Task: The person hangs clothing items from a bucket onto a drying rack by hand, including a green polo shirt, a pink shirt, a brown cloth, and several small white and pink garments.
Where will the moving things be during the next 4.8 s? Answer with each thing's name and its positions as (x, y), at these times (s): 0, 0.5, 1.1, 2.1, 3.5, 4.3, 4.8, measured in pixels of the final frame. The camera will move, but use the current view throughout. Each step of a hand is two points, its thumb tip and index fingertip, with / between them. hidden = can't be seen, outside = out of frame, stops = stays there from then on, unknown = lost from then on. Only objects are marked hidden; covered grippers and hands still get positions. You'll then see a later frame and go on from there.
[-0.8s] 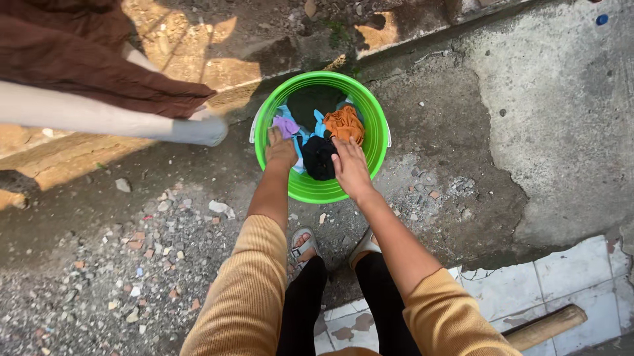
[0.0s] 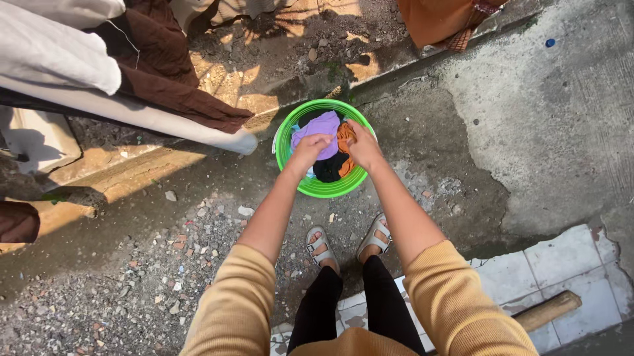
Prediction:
small purple garment: (318, 133) (312, 130) (346, 141) (286, 109) (417, 72) outside outside
left hand: (328, 141)/(332, 139) (337, 158)/(333, 146) (331, 125)/(334, 111) (185, 113)/(175, 68) (459, 121)/outside outside unknown
right hand: (347, 142)/(349, 122) (357, 152)/(355, 132) (367, 138)/(368, 120) (345, 90)/(323, 98) (536, 24)/(453, 66) outside outside

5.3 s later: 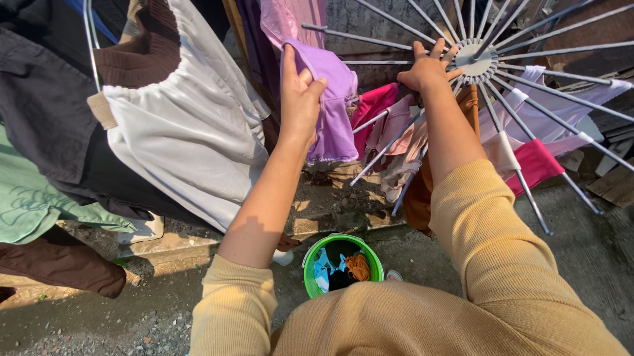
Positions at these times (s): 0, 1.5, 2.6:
small purple garment: (332, 101) (323, 181) (367, 252)
round gray spoked drying rack: (474, 61) (472, 81) (475, 88)
left hand: (325, 80)/(292, 41) (309, 148)/(313, 116) (352, 245)/(365, 244)
right hand: (399, 80)/(419, 39) (408, 98)/(417, 75) (409, 93)/(420, 69)

